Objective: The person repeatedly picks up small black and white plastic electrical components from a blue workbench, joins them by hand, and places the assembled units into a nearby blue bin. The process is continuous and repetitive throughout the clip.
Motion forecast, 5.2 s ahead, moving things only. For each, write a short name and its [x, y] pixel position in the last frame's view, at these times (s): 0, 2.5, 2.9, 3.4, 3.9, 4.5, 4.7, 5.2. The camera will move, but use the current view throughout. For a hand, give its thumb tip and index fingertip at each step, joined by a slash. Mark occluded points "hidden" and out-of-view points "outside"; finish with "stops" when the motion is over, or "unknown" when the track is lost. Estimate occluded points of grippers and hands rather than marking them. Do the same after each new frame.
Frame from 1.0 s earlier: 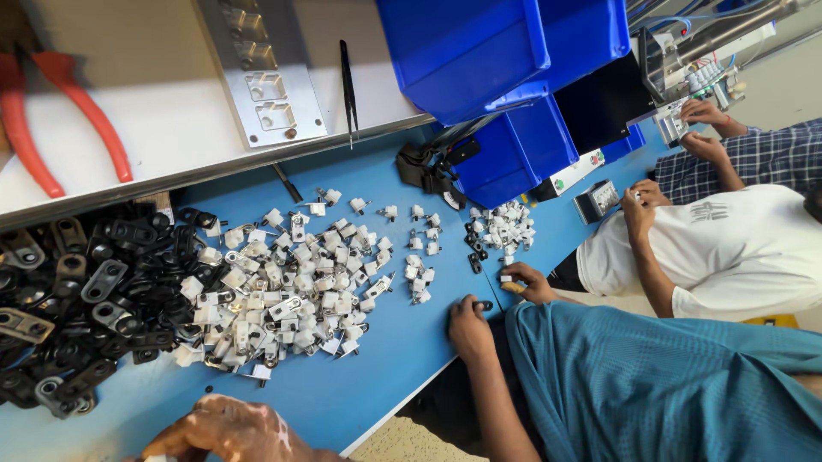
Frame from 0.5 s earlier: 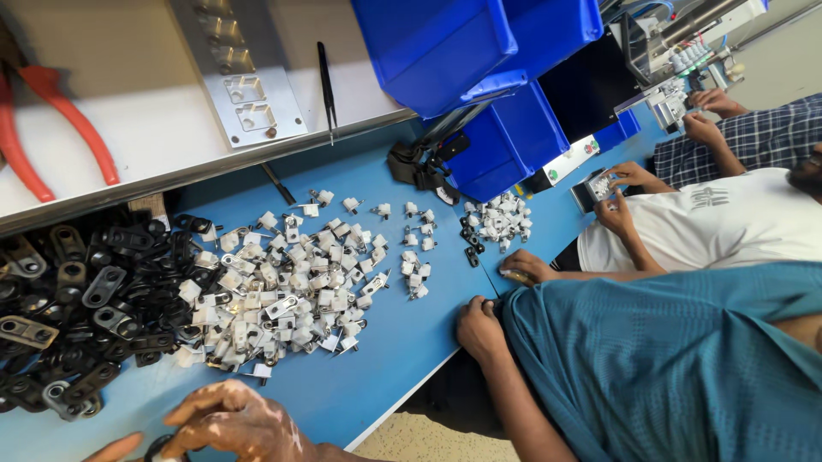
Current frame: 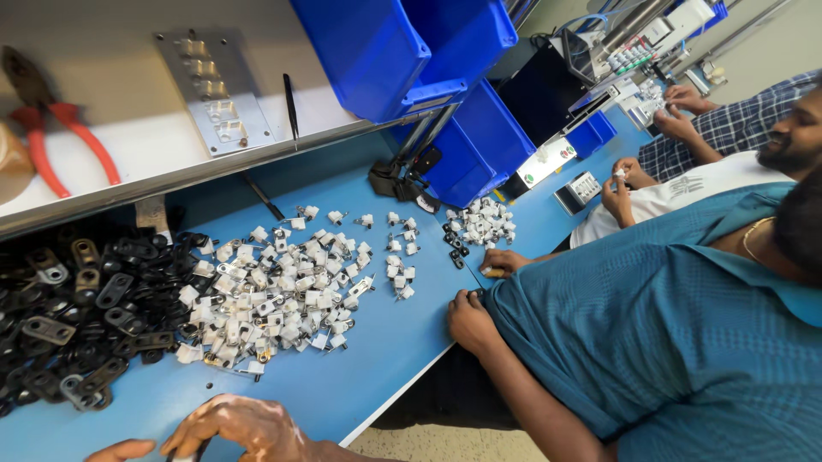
black and white assembled component: [184, 457] hidden outside outside outside outside hidden hidden
left hand: [135, 455]/[129, 438] outside outside outside outside outside outside outside
right hand: [268, 416]/[265, 382] outside outside outside/[80, 417] [169, 392]/[200, 350] [38, 402]/[68, 335] outside outside

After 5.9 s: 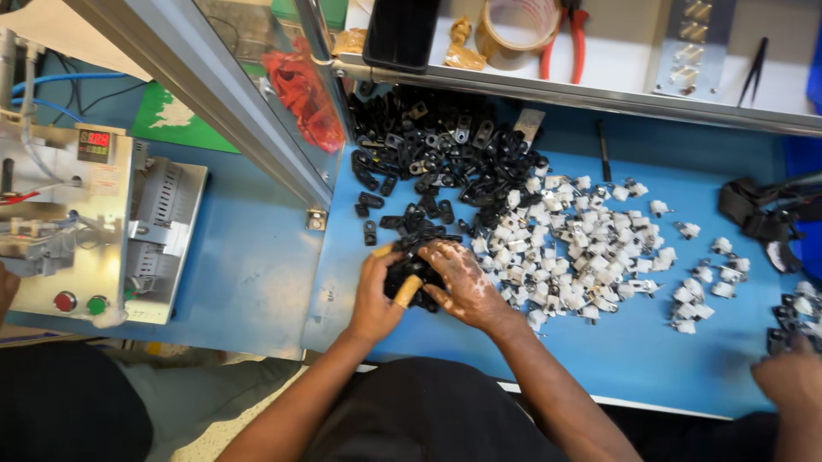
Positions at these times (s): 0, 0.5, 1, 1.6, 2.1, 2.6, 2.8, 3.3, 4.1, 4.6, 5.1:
black plastic piece: hidden hidden [412, 347] [430, 359] [447, 372] [459, 397] [483, 428] [480, 362] [489, 429] [482, 431] outside
white connector with metal tab: hidden hidden [484, 337] [486, 352] [489, 372] [483, 411] [485, 399] [488, 363] [522, 428] [493, 445] outside
left hand: [415, 279]/[400, 253] [407, 315]/[410, 295] [411, 340]/[410, 325] [430, 403]/[441, 386] [437, 337]/[448, 327] [451, 351]/[463, 361] [460, 375]/[466, 356] [468, 343]/[464, 320] [465, 392]/[460, 363] [471, 406]/[459, 367] [435, 410]/[430, 386]
right hand: [429, 286]/[423, 249] [476, 336]/[493, 309] [496, 354]/[480, 337] [475, 413]/[460, 397] [489, 364]/[488, 341] [483, 382]/[482, 371] [485, 377]/[486, 359] [479, 358]/[493, 334] [485, 389]/[497, 378] [480, 403]/[489, 379] [442, 429]/[469, 412]

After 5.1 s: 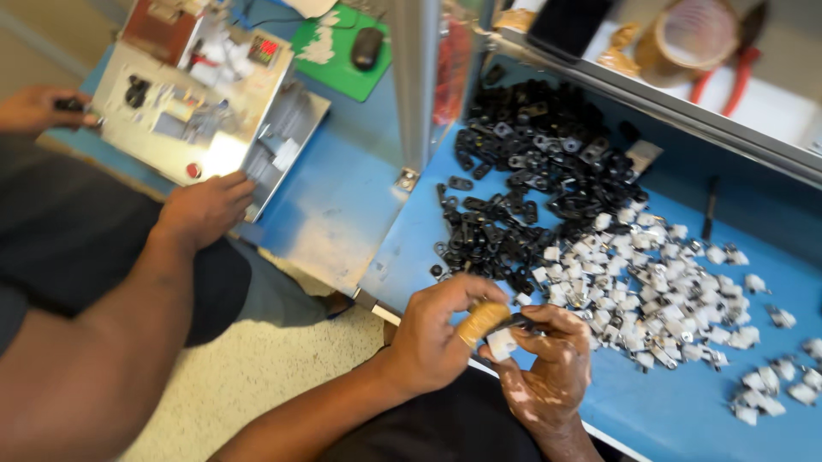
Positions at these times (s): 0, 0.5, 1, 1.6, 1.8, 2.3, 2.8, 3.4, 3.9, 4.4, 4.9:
black plastic piece: [514, 325] [416, 279] [350, 211] [350, 211] [350, 211] hidden hidden hidden hidden hidden hidden
white connector with metal tab: [501, 343] [426, 286] [358, 214] [358, 214] [358, 214] hidden hidden hidden hidden hidden hidden
black plastic piece: hidden hidden hidden [488, 314] [491, 323] [504, 336] [521, 294] [534, 313] [535, 327] [526, 345] [533, 356]
white connector with metal tab: hidden hidden [519, 303] [521, 313] [519, 318] [516, 329] [527, 307] [556, 330] [559, 340] [528, 364] [512, 372]
left hand: [494, 314]/[495, 293] [416, 271]/[415, 257] [426, 279]/[423, 260] [477, 301]/[493, 291] [489, 306]/[504, 312] [504, 336]/[519, 316] [518, 297]/[523, 270] [524, 309]/[526, 282] [526, 323]/[523, 302] [527, 349]/[534, 319] [511, 347]/[516, 332]
right hand: [487, 344]/[522, 331] [451, 337]/[470, 292] [522, 313]/[537, 302] [516, 330]/[527, 307] [525, 332]/[534, 311] [522, 341]/[531, 322] [520, 313]/[546, 294] [533, 326]/[562, 313] [535, 333]/[553, 321] [507, 375]/[549, 356] [492, 383]/[544, 362]

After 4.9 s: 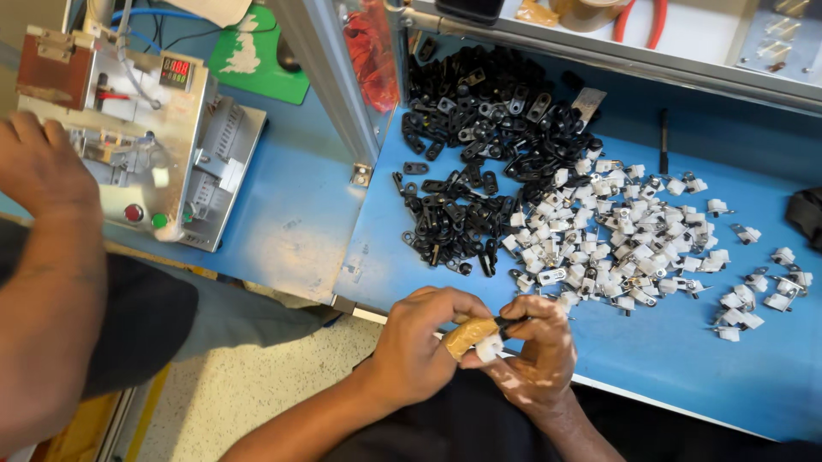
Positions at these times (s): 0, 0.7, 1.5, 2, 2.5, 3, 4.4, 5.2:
black plastic piece: [506, 326] [308, 220] [272, 201] [272, 201] hidden hidden hidden hidden
white connector with metal tab: [489, 346] [317, 226] [267, 208] [267, 208] hidden hidden hidden hidden
black plastic piece: hidden hidden hidden hidden hidden [483, 229] [518, 217] [515, 243]
white connector with metal tab: hidden hidden hidden hidden hidden [501, 223] [526, 230] [535, 248]
left hand: [477, 324]/[480, 308] [317, 230]/[304, 221] [466, 258]/[466, 239] [192, 193]/[194, 188] [385, 191]/[392, 195] [485, 212]/[499, 222] [511, 216]/[514, 199] [512, 229]/[508, 210]
right hand: [468, 363]/[514, 331] [500, 318]/[517, 300] unknown

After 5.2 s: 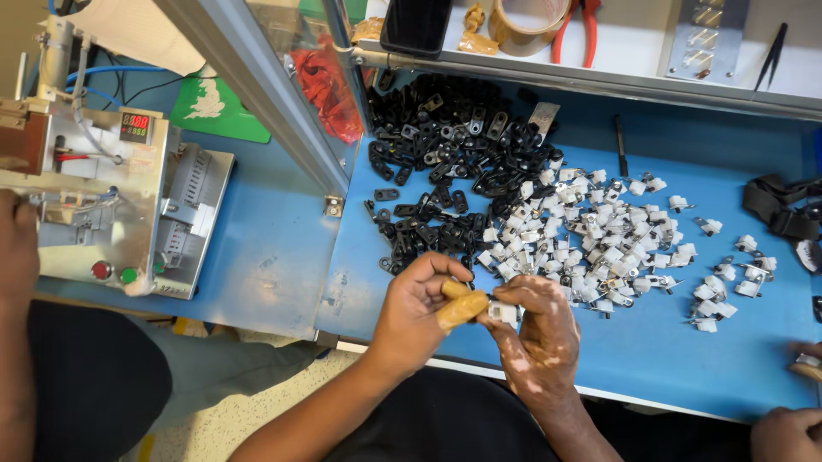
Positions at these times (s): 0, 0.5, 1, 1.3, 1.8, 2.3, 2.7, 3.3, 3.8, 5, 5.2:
black plastic piece: [480, 312] [483, 322] [483, 331] [474, 348] [372, 283] [293, 247] [293, 247] hidden hidden hidden hidden
white connector with metal tab: [503, 313] [515, 334] [479, 351] [468, 364] [383, 285] [303, 247] [303, 247] hidden hidden hidden hidden
black plastic piece: hidden hidden hidden hidden hidden hidden [456, 306] [458, 330] [469, 316] [469, 297] [477, 289]
white connector with metal tab: hidden hidden hidden hidden hidden [490, 333] [495, 329] [479, 329] [474, 305] [493, 296] [503, 293]
left hand: [475, 300]/[469, 277] [461, 337]/[451, 314] [459, 349]/[459, 316] [444, 333]/[452, 317] [361, 299]/[359, 277] [445, 303]/[451, 292] [460, 302]/[461, 279] [445, 313]/[458, 331] [456, 320]/[463, 295] [461, 292]/[463, 271] [454, 306]/[460, 281]
right hand: [483, 319]/[502, 296] [485, 336]/[499, 322] [450, 372]/[484, 347] [444, 385]/[500, 340] [486, 328]/[513, 295] [497, 330]/[493, 323] [502, 335]/[495, 318] [483, 340]/[485, 319] [477, 319]/[482, 297] [472, 301]/[485, 281] [479, 302]/[492, 288]

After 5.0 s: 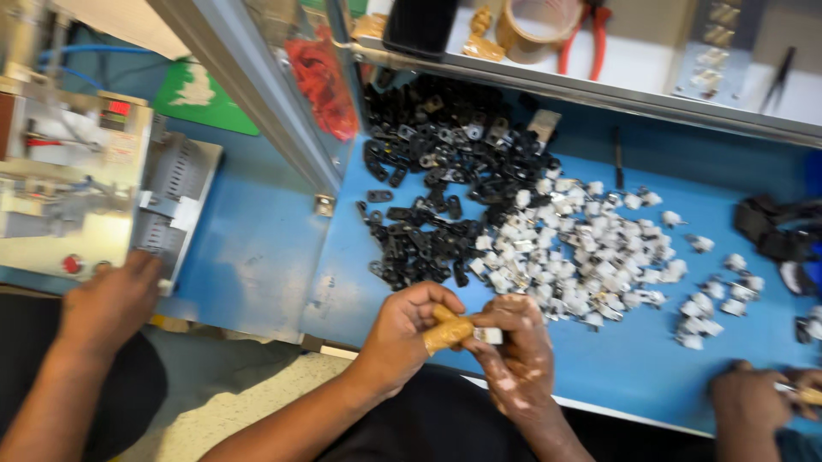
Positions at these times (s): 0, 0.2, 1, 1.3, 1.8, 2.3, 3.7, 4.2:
black plastic piece: [464, 334] [473, 326] [508, 349] [513, 379] [484, 331] [292, 206] hidden hidden
white connector with metal tab: [489, 335] [501, 333] [526, 373] [512, 392] [477, 348] hidden hidden hidden
white connector with metal tab: hidden hidden hidden hidden hidden [499, 285] [477, 335] [473, 335]
left hand: [456, 328]/[458, 305] [448, 343]/[456, 317] [463, 331]/[471, 305] [476, 357]/[478, 317] [460, 325]/[466, 302] [307, 209]/[298, 192] [456, 350]/[459, 329] [449, 320]/[461, 328]
right hand: [467, 338]/[482, 318] [475, 341]/[489, 326] [540, 395]/[561, 375] [522, 420]/[565, 394] [462, 357]/[492, 337] [488, 301]/[502, 278] [476, 345]/[483, 322] [483, 347]/[479, 325]

